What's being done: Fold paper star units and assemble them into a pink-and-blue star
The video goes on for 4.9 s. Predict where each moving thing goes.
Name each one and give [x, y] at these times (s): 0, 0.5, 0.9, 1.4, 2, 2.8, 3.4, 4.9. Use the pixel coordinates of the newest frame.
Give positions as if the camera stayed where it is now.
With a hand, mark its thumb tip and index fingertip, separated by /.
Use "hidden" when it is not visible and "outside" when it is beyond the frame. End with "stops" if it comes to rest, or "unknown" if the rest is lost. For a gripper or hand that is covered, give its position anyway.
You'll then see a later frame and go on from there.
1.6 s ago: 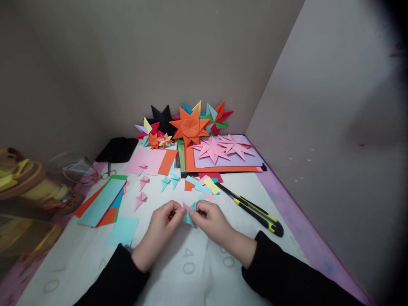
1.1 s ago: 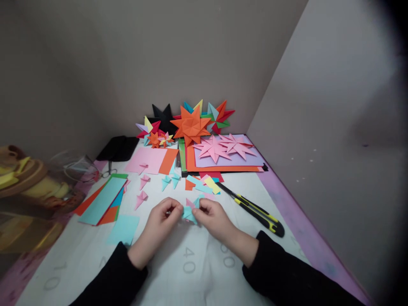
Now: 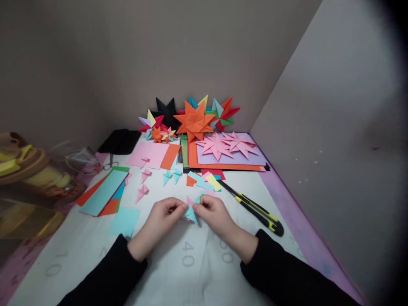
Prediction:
left hand: [188, 205]/[185, 215] [188, 204]/[184, 216] [185, 203]/[183, 213] [189, 206]/[187, 213] [178, 198]/[179, 201] [183, 214]/[180, 220] [161, 190]/[159, 197] unknown
right hand: [195, 205]/[206, 212] [195, 205]/[205, 212] [193, 207]/[202, 213] [192, 213]/[201, 217] [190, 211]/[201, 215] [190, 214]/[191, 214] [196, 205]/[197, 207] [196, 206]/[195, 208]

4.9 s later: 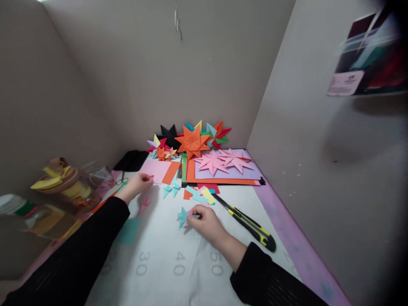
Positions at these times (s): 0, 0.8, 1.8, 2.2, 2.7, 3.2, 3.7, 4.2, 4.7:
folded pink paper star unit: hidden [176, 212] [180, 216] [182, 216] [181, 218] [181, 218] stops

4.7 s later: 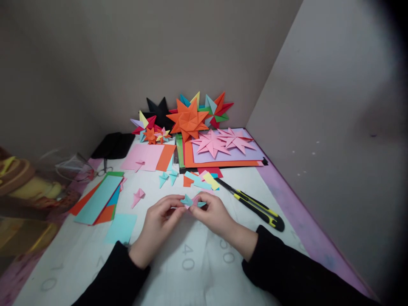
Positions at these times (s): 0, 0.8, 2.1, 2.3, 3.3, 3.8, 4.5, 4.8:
right hand: [192, 207]/[192, 208] [191, 209]/[191, 212] [193, 210]/[192, 212] [194, 210]/[192, 211] [193, 205]/[195, 211] [192, 208]/[192, 214] stops

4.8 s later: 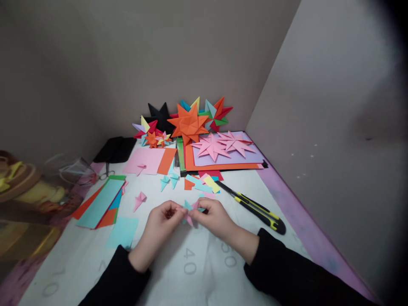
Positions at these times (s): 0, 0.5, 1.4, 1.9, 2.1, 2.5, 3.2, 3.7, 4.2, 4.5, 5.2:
partly assembled pink-and-blue paper star: [191, 207] [192, 207] [191, 208] [201, 198] [200, 200] [200, 201] [194, 203] [193, 206] [192, 207] [193, 202] [180, 188]
folded pink paper star unit: [187, 216] [187, 212] [184, 211] [195, 200] [195, 203] [194, 203] [191, 205] [189, 207] [190, 208] [190, 204] [177, 189]
folded light-blue paper star unit: [164, 181] [164, 181] [164, 181] [164, 181] [169, 178] [161, 175] [182, 212] [183, 212] [183, 213] [182, 213] [162, 200]
left hand: [187, 209]/[183, 216] [186, 209]/[178, 196] [187, 212]/[179, 197] [170, 200]/[172, 187] [168, 179]/[166, 178] [166, 175]/[162, 171] [180, 206]/[177, 203] [181, 207]/[179, 205] [179, 208]/[178, 205] [178, 208]/[177, 206] [155, 196]/[157, 193]
right hand: [190, 211]/[195, 220] [190, 211]/[196, 214] [192, 211]/[200, 214] [203, 199]/[212, 205] [202, 201]/[212, 207] [203, 202]/[213, 207] [199, 204]/[205, 209] [199, 206]/[206, 212] [198, 206]/[206, 212] [198, 201]/[207, 208] [185, 188]/[190, 195]

